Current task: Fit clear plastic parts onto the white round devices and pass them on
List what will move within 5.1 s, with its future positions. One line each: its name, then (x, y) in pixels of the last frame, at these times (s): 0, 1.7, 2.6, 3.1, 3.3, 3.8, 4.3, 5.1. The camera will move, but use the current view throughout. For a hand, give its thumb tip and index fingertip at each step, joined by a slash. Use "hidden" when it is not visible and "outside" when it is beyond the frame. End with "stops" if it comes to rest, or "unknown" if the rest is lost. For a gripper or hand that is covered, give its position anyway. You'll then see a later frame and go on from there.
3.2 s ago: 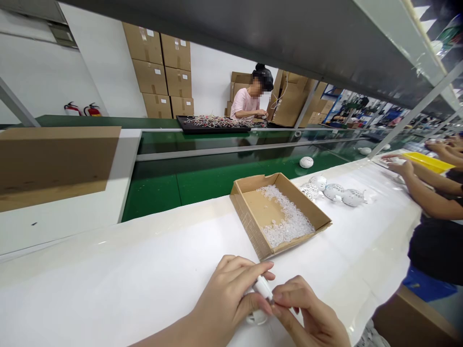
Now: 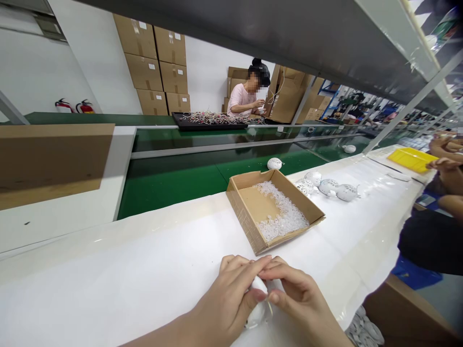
white round device with wires: (274, 164) (263, 136) (244, 275) (247, 282) (249, 291) (251, 299) (251, 298) (253, 286)
left hand: (263, 293)/(277, 256) (272, 145)/(266, 136) (260, 280)/(265, 271) (262, 289)/(270, 280) (264, 299)/(272, 289) (267, 304)/(275, 299) (261, 299)/(275, 296) (268, 304)/(257, 293)
right hand: (270, 295)/(260, 279) (339, 239)/(331, 227) (284, 259)/(281, 255) (279, 271)/(275, 268) (282, 273)/(279, 269) (301, 288)/(288, 284) (300, 295)/(293, 290) (270, 281)/(266, 277)

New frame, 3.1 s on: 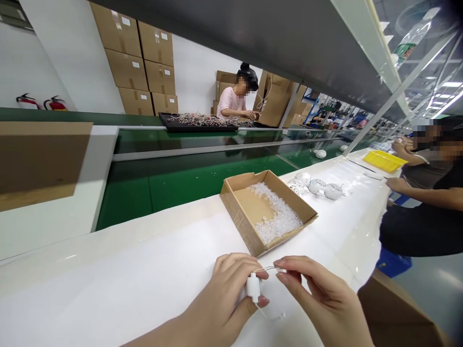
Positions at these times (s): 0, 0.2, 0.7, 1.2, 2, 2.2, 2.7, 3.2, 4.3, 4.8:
white round device with wires: (251, 291) (254, 301) (257, 309) (257, 308) (258, 295) (258, 287) (258, 290) (254, 283) (239, 275) (237, 277)
left hand: (264, 296)/(272, 285) (266, 307)/(274, 295) (271, 311)/(278, 305) (264, 307)/(278, 302) (272, 311)/(259, 301) (270, 304)/(267, 283) (250, 286)/(264, 293) (247, 278)/(264, 264) (256, 273)/(255, 255) (251, 271)/(255, 256)
right hand: (281, 275)/(278, 271) (284, 276)/(281, 272) (304, 290)/(291, 287) (303, 297)/(297, 293) (273, 286)/(268, 282) (275, 284)/(268, 276) (273, 294)/(263, 282) (288, 266)/(278, 242) (278, 269)/(271, 267) (268, 287)/(260, 282)

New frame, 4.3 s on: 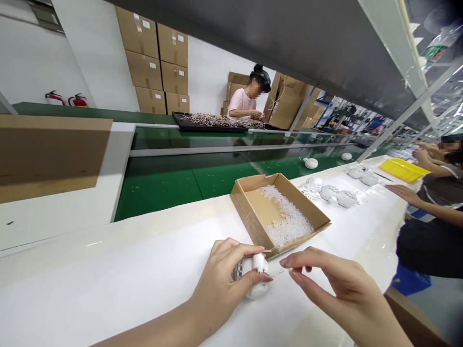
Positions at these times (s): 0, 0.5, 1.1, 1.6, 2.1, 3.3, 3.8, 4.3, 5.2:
white round device with wires: (310, 163) (310, 163) (310, 163) (310, 163) (310, 163) (310, 163) (278, 139) (261, 281) (263, 282)
left hand: (266, 275)/(266, 257) (261, 272)/(266, 258) (266, 276)/(269, 258) (268, 279)/(271, 259) (267, 283)/(273, 265) (260, 276)/(263, 254) unknown
right hand: (291, 273)/(285, 270) (280, 290)/(274, 283) (270, 282)/(268, 281) (268, 280)/(264, 260) (273, 281)/(269, 269) unknown

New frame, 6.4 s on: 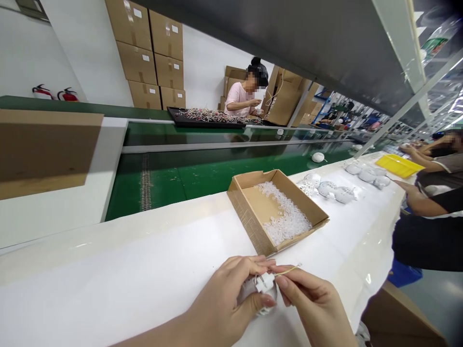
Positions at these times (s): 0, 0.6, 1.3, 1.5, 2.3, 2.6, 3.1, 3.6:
white round device with wires: (260, 294) (259, 289) (250, 277) (247, 281) (246, 292) (247, 293) (251, 289) (251, 290)
small clear plastic part: hidden hidden (278, 209) (276, 205) (252, 265) hidden hidden hidden
left hand: (272, 296)/(270, 281) (267, 293)/(268, 268) (255, 261)/(262, 245) (258, 265)/(257, 245) (254, 268)/(257, 266) (256, 274)/(259, 269) (262, 291)/(266, 286) (263, 294)/(266, 282)
right hand: (276, 280)/(270, 276) (276, 302)/(264, 273) (272, 209)/(278, 212) (275, 204)/(277, 206) (263, 268)/(253, 264) (260, 270)/(252, 272) (272, 289)/(261, 296) (275, 300)/(262, 306)

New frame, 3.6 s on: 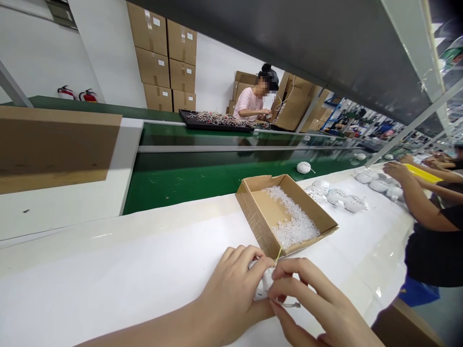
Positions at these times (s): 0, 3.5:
white round device with wires: (304, 168) (270, 280)
left hand: (270, 295)/(273, 283) (276, 279)/(279, 259)

